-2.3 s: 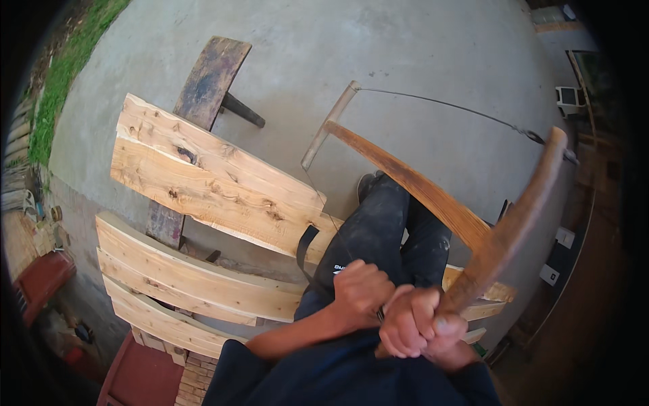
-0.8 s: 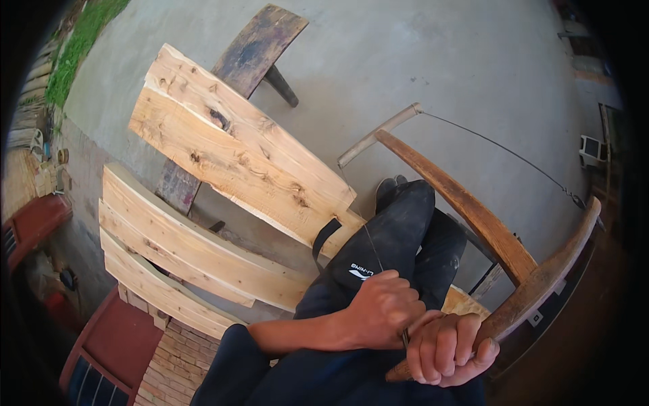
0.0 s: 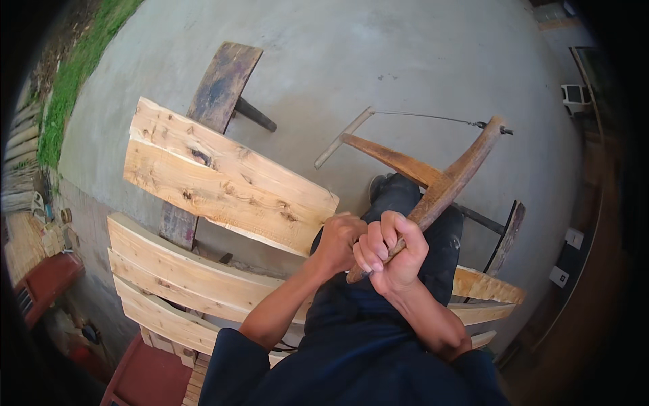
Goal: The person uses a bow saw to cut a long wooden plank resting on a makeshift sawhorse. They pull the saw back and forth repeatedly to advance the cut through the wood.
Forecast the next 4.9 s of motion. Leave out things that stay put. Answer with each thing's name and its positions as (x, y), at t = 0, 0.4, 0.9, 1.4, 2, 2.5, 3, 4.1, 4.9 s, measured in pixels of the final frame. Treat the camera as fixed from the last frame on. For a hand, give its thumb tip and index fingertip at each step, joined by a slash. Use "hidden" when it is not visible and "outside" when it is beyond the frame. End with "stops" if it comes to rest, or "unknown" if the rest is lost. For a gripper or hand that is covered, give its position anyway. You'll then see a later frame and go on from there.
wooden bow saw: (396, 162) (423, 179) (405, 166) (400, 160) (396, 156) (385, 153) (397, 163) (406, 168) (408, 171)
left hand: (376, 259)/(362, 252) (392, 289)/(375, 285) (376, 267)/(362, 262) (383, 263)/(374, 259) (380, 258)/(371, 253) (381, 254)/(372, 249) (386, 269)/(375, 262) (378, 269)/(367, 259) (400, 275)/(387, 271)
right hand: (403, 221)/(398, 252) (444, 283)/(424, 313) (403, 253)/(399, 276) (412, 244)/(407, 271) (403, 228)/(399, 256) (408, 222)/(404, 252) (421, 235)/(412, 268) (404, 242)/(394, 268) (449, 242)/(439, 271)

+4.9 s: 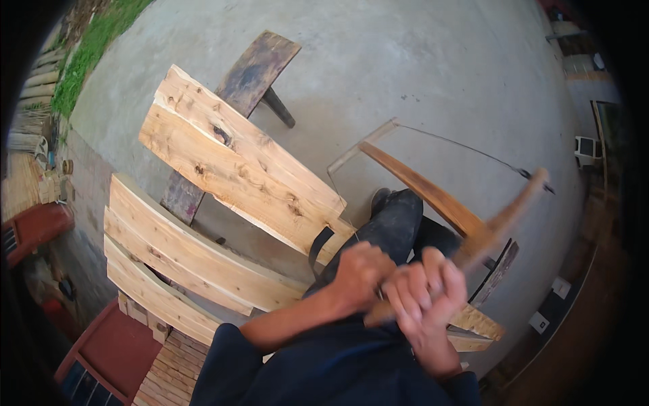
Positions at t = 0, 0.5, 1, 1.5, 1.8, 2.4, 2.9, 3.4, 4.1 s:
wooden bow saw: (421, 186) (422, 183) (423, 187) (422, 185) (423, 188) (401, 170) (431, 195) (430, 194) (415, 184)
left hand: (394, 284)/(383, 277) (388, 284)/(377, 278) (386, 285)/(378, 277) (391, 279)/(379, 275) (383, 287)/(377, 275) (376, 237)/(360, 237) (406, 279)/(387, 291) (397, 288)/(382, 288) (392, 267)/(373, 270)
right hand: (449, 256)/(435, 282) (436, 256)/(425, 282) (442, 256)/(430, 282) (447, 252)/(432, 278) (439, 253)/(426, 278) (418, 200)/(409, 215) (480, 260)/(456, 296) (472, 260)/(451, 293) (456, 239)/(434, 269)

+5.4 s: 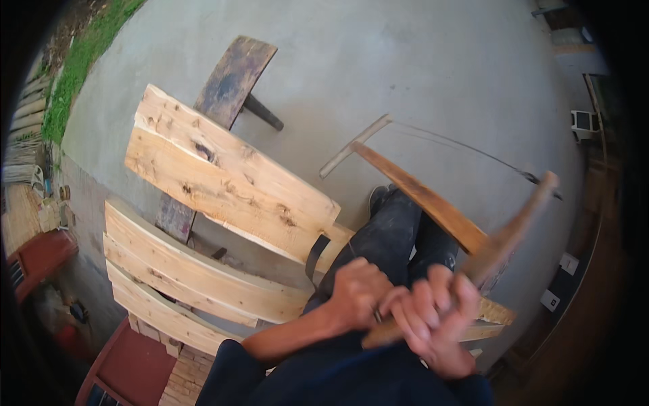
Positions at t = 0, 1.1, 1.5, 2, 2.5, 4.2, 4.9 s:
wooden bow saw: (419, 193) (410, 183) (443, 207) (425, 191) (427, 194) (401, 176) (416, 181)
left hand: (396, 293)/(379, 296) (376, 262)/(359, 265) (405, 303)/(385, 311) (408, 286)/(388, 297) (405, 296)/(385, 307) (339, 223)/(329, 205) (336, 226)/(331, 213)
right hand: (463, 271)/(443, 300) (421, 251)/(398, 280) (465, 320)/(442, 349) (467, 288)/(443, 327) (457, 317)/(433, 349) (366, 216)/(360, 240) (357, 202)/(350, 224)

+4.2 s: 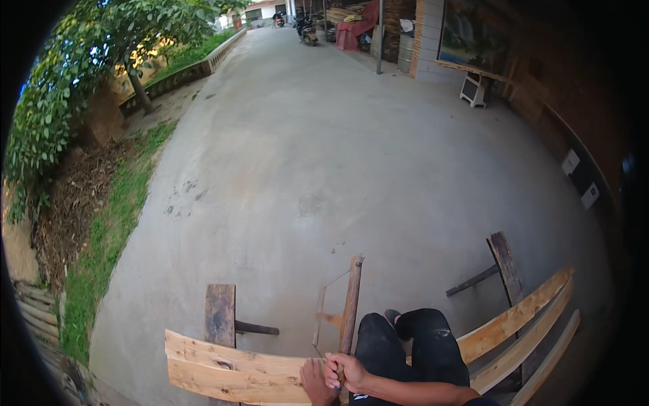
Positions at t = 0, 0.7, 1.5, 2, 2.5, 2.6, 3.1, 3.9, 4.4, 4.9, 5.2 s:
wooden bow saw: (336, 320) (351, 314) (346, 318) (336, 328) (338, 321) (336, 320) (327, 325) (329, 323) stops
left hand: (336, 368)/(322, 361) (333, 370)/(326, 365) (331, 387)/(325, 388) (332, 393)/(325, 395) (339, 401)/(335, 396) (329, 403)/(319, 399) (369, 374)/(354, 373) (376, 382)/(364, 389) (362, 376)/(353, 378) (360, 368)/(352, 372) (365, 369)/(360, 375)
right hand: (332, 353)/(338, 367) (322, 349)/(329, 363) (321, 356)/(324, 373) (321, 357)/(326, 371) (321, 346)/(326, 358) (321, 344)/(327, 357) (345, 347)/(354, 361) (350, 360)/(363, 378) (339, 350)/(347, 365) (341, 348)/(349, 362) (346, 350)/(356, 365)

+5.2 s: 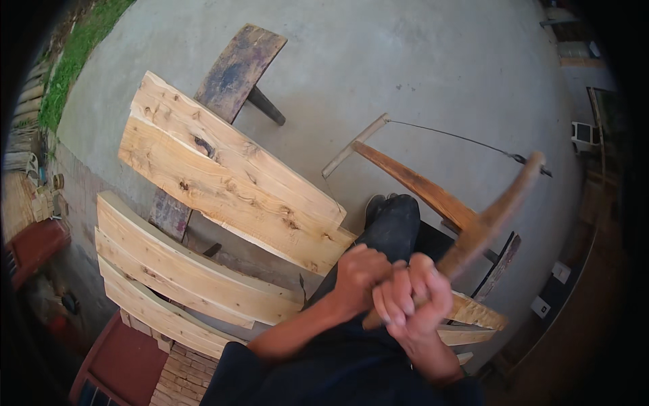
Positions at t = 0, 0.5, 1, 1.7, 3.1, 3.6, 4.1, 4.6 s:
wooden bow saw: (416, 183) (424, 190) (432, 203) (417, 191) (418, 186) (434, 204) (436, 206) (422, 192)
left hand: (396, 275)/(385, 277) (409, 292)/(393, 297) (414, 301)/(394, 311) (406, 279)/(379, 291) (396, 277)/(370, 277) (410, 294)/(383, 305) (413, 299)/(385, 314) (411, 286)/(380, 295)
right hand: (432, 263)/(422, 290) (456, 283)/(439, 311) (469, 316)/(442, 338) (478, 241)/(460, 270) (449, 229)/(436, 256) (484, 269)/(465, 296) (489, 277)/(470, 305) (477, 244)/(460, 274)

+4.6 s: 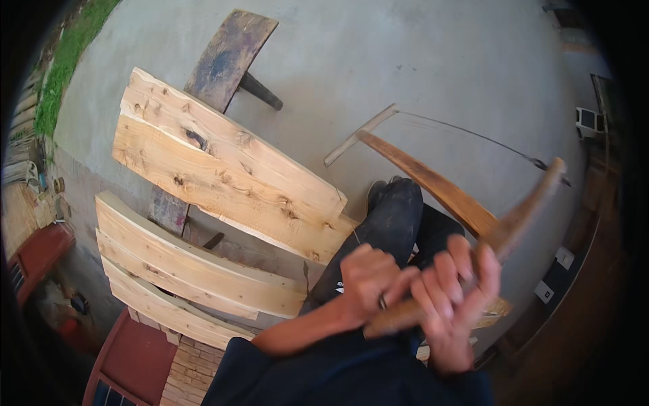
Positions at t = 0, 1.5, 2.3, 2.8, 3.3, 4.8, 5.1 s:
wooden bow saw: (428, 181) (420, 172) (448, 208) (453, 217) (452, 216) (458, 203) (415, 167)
left hand: (415, 279)/(384, 290) (391, 260)/(366, 262) (413, 304)/(390, 314) (419, 317)/(397, 327) (418, 319)/(394, 329) (412, 305)/(389, 308) (386, 241)/(366, 241)
right hand: (485, 240)/(467, 272) (448, 218)/(437, 245) (498, 289)/(474, 317) (511, 306)/(481, 333) (503, 305)/(478, 334) (508, 276)/(481, 298) (432, 193)/(421, 214)

